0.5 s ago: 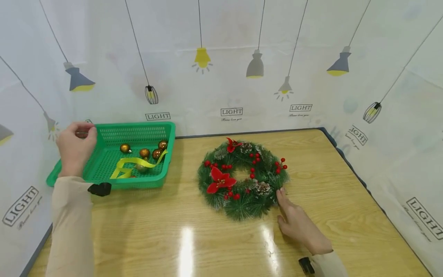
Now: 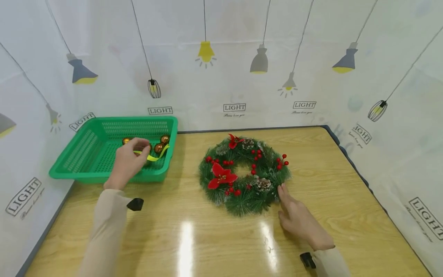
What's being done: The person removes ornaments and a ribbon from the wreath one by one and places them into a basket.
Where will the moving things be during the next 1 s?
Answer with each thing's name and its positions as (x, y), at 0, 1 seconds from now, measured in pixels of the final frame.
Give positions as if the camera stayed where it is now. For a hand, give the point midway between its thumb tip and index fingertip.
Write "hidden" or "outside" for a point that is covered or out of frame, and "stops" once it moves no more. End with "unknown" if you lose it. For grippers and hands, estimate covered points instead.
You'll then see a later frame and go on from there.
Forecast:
yellow ribbon: (148, 157) (133, 156)
left hand: (155, 145) (173, 148)

